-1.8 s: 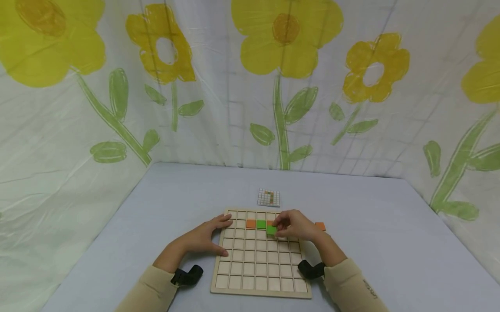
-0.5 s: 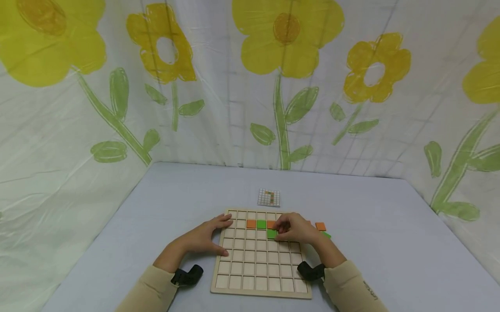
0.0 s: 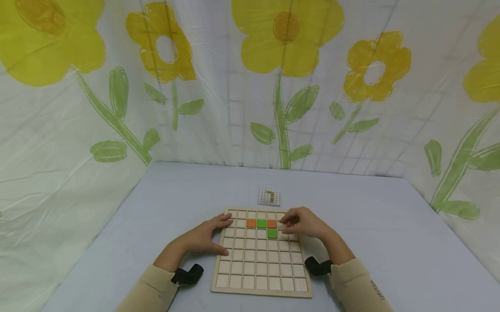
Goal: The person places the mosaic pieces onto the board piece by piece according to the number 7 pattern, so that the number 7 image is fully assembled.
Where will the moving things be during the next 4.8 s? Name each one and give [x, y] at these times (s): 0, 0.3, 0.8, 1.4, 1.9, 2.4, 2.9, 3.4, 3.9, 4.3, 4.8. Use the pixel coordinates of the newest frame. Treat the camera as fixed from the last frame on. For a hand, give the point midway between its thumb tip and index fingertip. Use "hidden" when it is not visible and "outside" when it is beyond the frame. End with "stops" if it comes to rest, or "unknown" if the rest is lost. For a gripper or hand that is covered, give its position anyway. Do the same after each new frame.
orange square mosaic tile: hidden hidden [307, 223] [308, 223] [308, 223] [308, 223] [304, 223] [296, 225] [283, 230] [276, 236] [273, 240]
right hand: [278, 229] [291, 224] [302, 223] [306, 223] [305, 225] [306, 225] [303, 224] [294, 226] [280, 232] [274, 237] [271, 242]

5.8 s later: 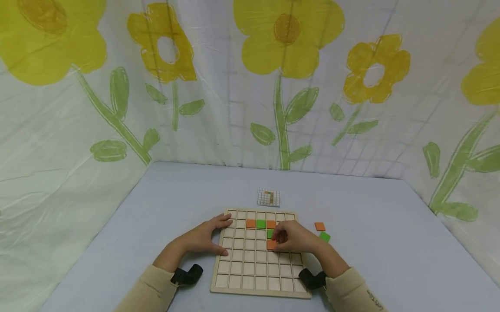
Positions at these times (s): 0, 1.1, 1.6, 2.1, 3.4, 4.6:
right hand: [269, 247] [270, 246] [283, 235] [306, 229] [323, 239] [322, 240]

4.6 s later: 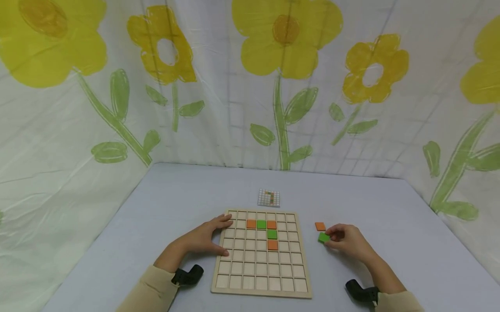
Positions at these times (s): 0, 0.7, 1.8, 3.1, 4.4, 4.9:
green square mosaic tile: [323, 237] [313, 235] [283, 245] [273, 255] stops
right hand: [323, 240] [312, 238] [281, 246] [271, 257] [272, 255] [296, 231]

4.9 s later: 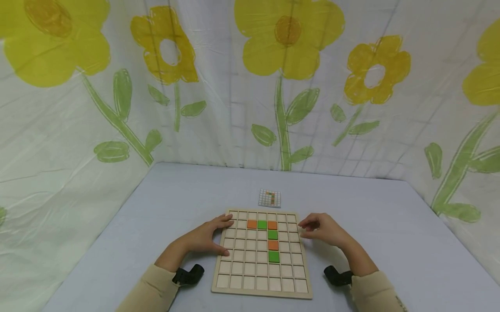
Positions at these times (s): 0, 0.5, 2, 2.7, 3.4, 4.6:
orange square mosaic tile: hidden hidden [321, 226] [321, 226] [314, 228] [288, 244]
right hand: [296, 232] [311, 221] [320, 226] [320, 228] [313, 229] [286, 245]

